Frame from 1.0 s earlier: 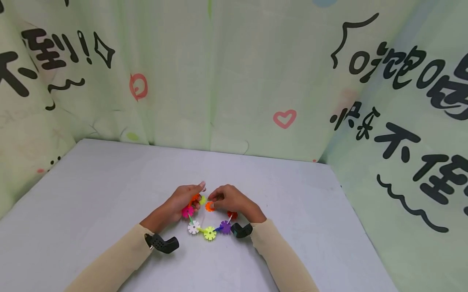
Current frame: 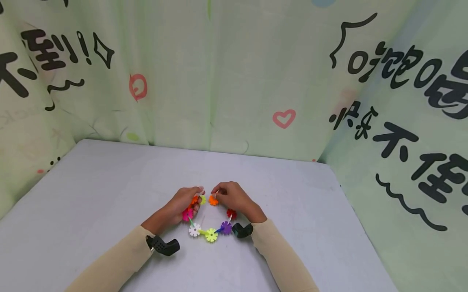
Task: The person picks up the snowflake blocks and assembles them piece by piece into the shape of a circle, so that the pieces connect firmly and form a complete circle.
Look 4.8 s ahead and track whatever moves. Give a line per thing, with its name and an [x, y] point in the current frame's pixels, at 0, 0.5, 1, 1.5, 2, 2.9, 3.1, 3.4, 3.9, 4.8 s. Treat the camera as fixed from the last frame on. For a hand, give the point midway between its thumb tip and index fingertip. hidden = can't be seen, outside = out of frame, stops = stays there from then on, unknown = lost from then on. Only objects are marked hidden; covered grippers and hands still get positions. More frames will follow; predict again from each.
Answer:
orange snowflake block: [214, 200] [216, 188] [211, 186] [210, 188] [209, 188] [209, 188] [209, 188] [202, 185] [197, 187] [192, 189]
left hand: [211, 190] [211, 189] [212, 190] [212, 190] [212, 189] [213, 189] [213, 188] [208, 187] [202, 188] [198, 184]
right hand: [221, 194] [222, 183] [217, 181] [217, 183] [216, 184] [217, 183] [218, 184] [221, 185] [215, 192] [206, 199]

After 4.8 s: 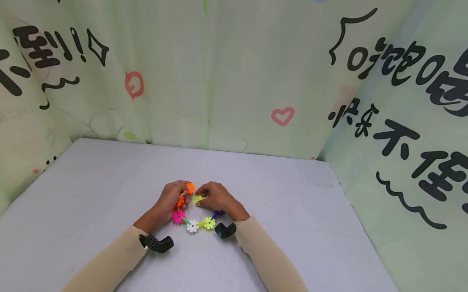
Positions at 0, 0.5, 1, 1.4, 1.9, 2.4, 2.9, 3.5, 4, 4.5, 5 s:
multicolored chain of snowflake blocks: [192, 226] [193, 227] [195, 229] [195, 229] [197, 230] [201, 230] [203, 228] [199, 222] [201, 216] [203, 219] [204, 221]
orange snowflake block: [190, 188] [191, 190] [195, 192] [195, 191] [198, 192] [200, 192] [201, 192] [195, 186] [193, 180] [197, 184] [200, 186]
yellow-green snowflake block: [197, 200] [199, 197] [204, 195] [207, 190] [206, 188] [206, 190] [207, 188] [201, 182] [199, 176] [204, 180] [206, 184]
left hand: [196, 183] [199, 183] [205, 185] [205, 185] [208, 186] [210, 186] [211, 184] [204, 177] [201, 173] [207, 176] [209, 180]
right hand: [204, 198] [206, 196] [211, 192] [214, 187] [215, 186] [216, 190] [217, 189] [224, 175] [229, 181] [226, 183] [223, 185]

